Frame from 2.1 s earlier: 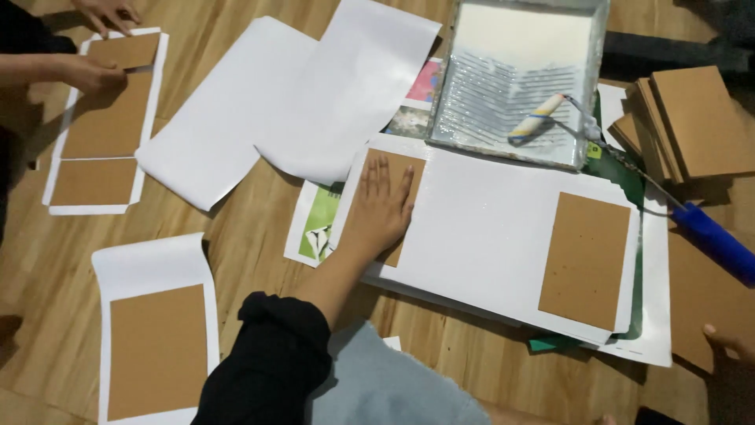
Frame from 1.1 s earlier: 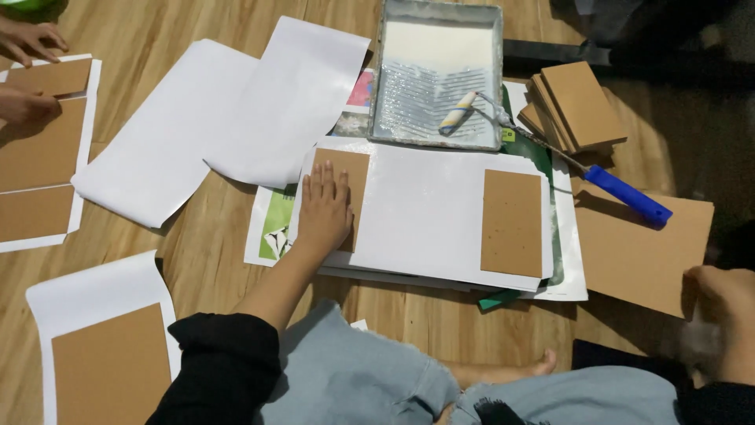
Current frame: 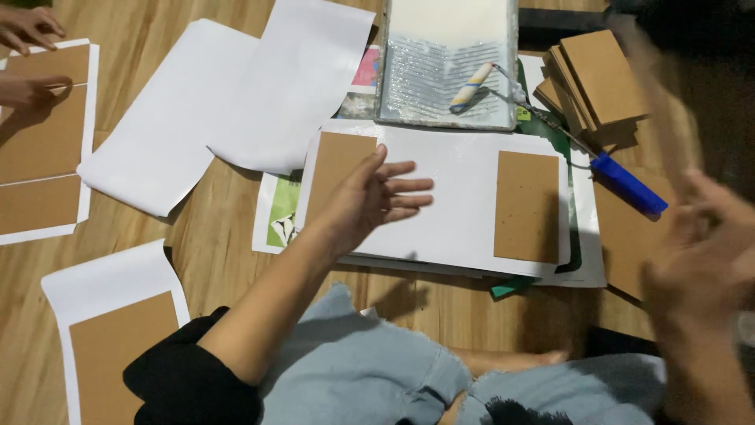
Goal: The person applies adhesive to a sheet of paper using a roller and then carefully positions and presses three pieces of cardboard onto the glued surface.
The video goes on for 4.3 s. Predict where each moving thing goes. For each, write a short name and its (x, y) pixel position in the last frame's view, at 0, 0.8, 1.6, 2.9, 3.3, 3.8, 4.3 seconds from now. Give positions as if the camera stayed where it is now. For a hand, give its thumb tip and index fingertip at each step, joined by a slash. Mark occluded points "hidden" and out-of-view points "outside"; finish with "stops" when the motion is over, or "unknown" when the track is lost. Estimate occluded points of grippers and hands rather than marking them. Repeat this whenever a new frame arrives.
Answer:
large brown cardboard panel: (594, 213) (466, 186) (494, 176) (489, 179) (488, 179) (440, 196) (439, 197)
left hand: (377, 147)/(412, 164) (360, 208)/(367, 187) (359, 241)/(358, 206) (360, 238)/(358, 203) (359, 238)/(358, 203) (365, 243)/(366, 203) (372, 241)/(374, 208)

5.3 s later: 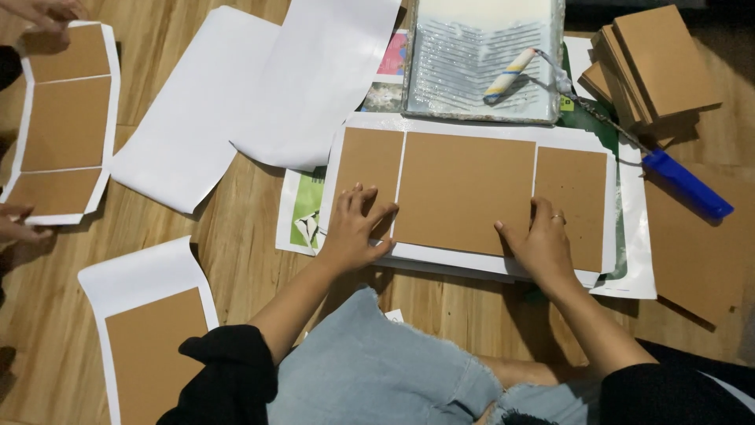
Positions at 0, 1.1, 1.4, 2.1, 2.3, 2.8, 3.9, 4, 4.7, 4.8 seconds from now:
left hand: (395, 241)/(396, 207) (397, 242)/(398, 208) (396, 242)/(397, 207) (395, 244)/(396, 207) (396, 243)/(397, 206) (394, 243)/(397, 211) (395, 246)/(382, 200) (390, 247)/(380, 200) (397, 248)/(391, 208) (398, 247)/(391, 209)
right hand: (498, 224)/(536, 200) (501, 231)/(526, 212) (503, 231)/(526, 214) (553, 214)/(559, 211) (546, 232)/(553, 231) (525, 253)/(533, 254) stops

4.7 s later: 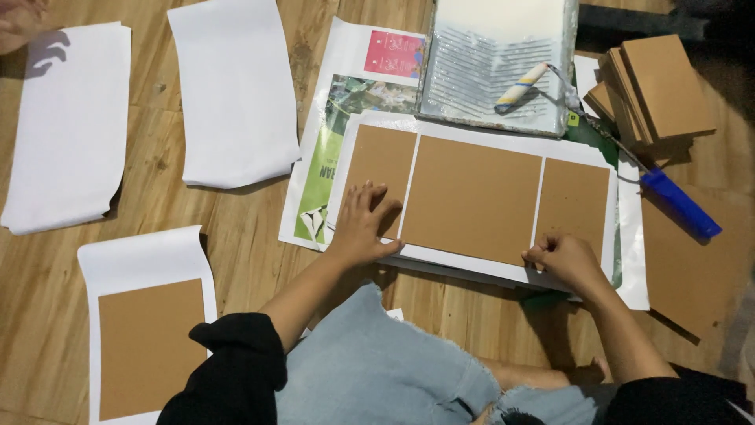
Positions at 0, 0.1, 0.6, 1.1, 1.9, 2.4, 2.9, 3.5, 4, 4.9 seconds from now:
large brown cardboard panel: (472, 199) (472, 199) (472, 199) (472, 199) (472, 199) (472, 199) (470, 204) (456, 195) (459, 195) (475, 170)
narrow brown cardboard piece: (377, 182) (377, 182) (377, 182) (377, 182) (377, 182) (377, 182) (374, 185) (364, 176) (366, 169) (378, 151)
narrow speckled brown cardboard piece: (571, 217) (571, 217) (571, 217) (571, 217) (571, 217) (571, 217) (571, 222) (559, 209) (561, 213) (595, 176)
glued white paper sheet: (473, 199) (473, 199) (473, 199) (466, 202) (471, 205) (469, 205) (468, 206) (458, 197) (460, 196) (487, 172)
left hand: (402, 246)/(399, 206) (404, 245)/(399, 207) (405, 247)/(398, 207) (354, 211)/(324, 192) (358, 206)/(330, 195) (359, 206)/(335, 192) (452, 209)/(437, 199) (469, 240)/(454, 246) (327, 193)/(326, 212) (359, 200)/(360, 163)
right hand: (522, 255)/(538, 261) (524, 254)/(537, 261) (524, 255)/(537, 262) (585, 238)/(618, 234) (594, 244)/(631, 239) (590, 246)/(616, 245) (593, 261)/(620, 229) (610, 259)/(635, 223) (601, 285)/(627, 230) (657, 263)/(682, 213)

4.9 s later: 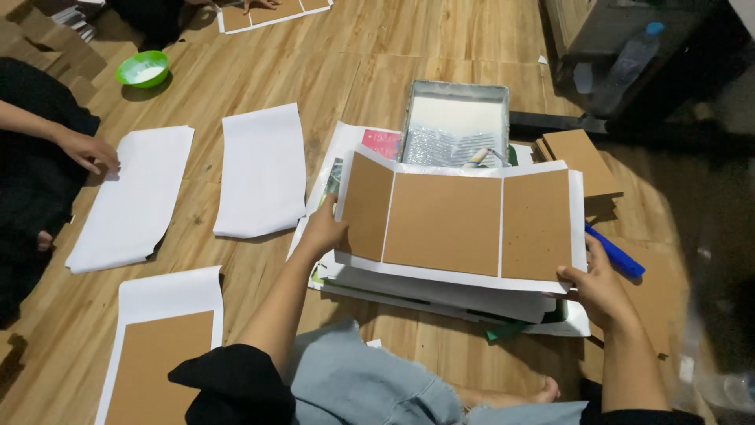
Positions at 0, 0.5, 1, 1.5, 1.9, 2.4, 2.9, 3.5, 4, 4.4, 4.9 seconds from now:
large brown cardboard panel: (445, 224) (514, 237) (538, 165) (307, 80) stops
narrow brown cardboard piece: (366, 208) (397, 228) (353, 170) (277, 108) stops
narrow speckled brown cardboard piece: (537, 226) (670, 232) (684, 150) (335, 51) stops
glued white paper sheet: (454, 226) (538, 238) (527, 168) (306, 82) stops
paint roller with blue handle: (596, 238) (596, 238) (596, 238) (596, 238) (596, 238) (596, 238) (596, 238) (596, 238) (568, 202) (572, 202) (575, 181)
left hand: (341, 224)/(344, 202) (361, 261)/(359, 223) (286, 207)/(276, 167) (290, 186)/(248, 168) (373, 264)/(378, 245) (376, 268)/(381, 253) (375, 272)/(380, 256) (368, 268)/(377, 251) stops

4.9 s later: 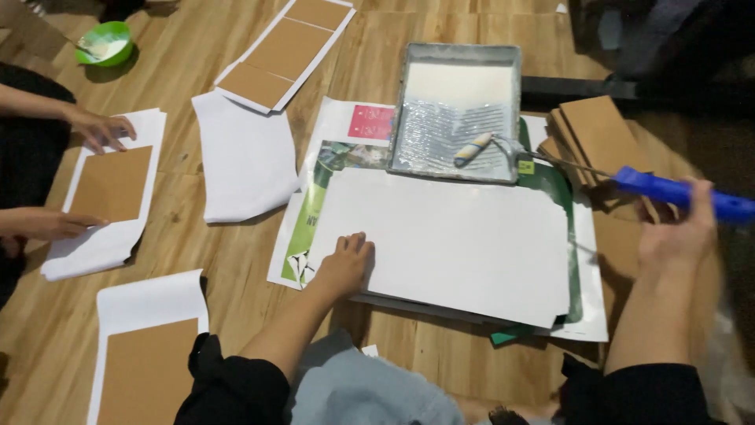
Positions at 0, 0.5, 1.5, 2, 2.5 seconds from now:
paint roller with blue handle: (598, 172) (508, 226) (502, 223) (469, 188) (429, 147)
left hand: (356, 272)/(368, 247) (220, 279)/(190, 259) (199, 278)/(221, 248) (354, 276)/(367, 239) (354, 264)/(369, 240)
right hand: (704, 182)/(687, 185) (523, 307)/(530, 275) (503, 285)/(521, 256) (470, 242)/(470, 230) (416, 190)/(414, 176)

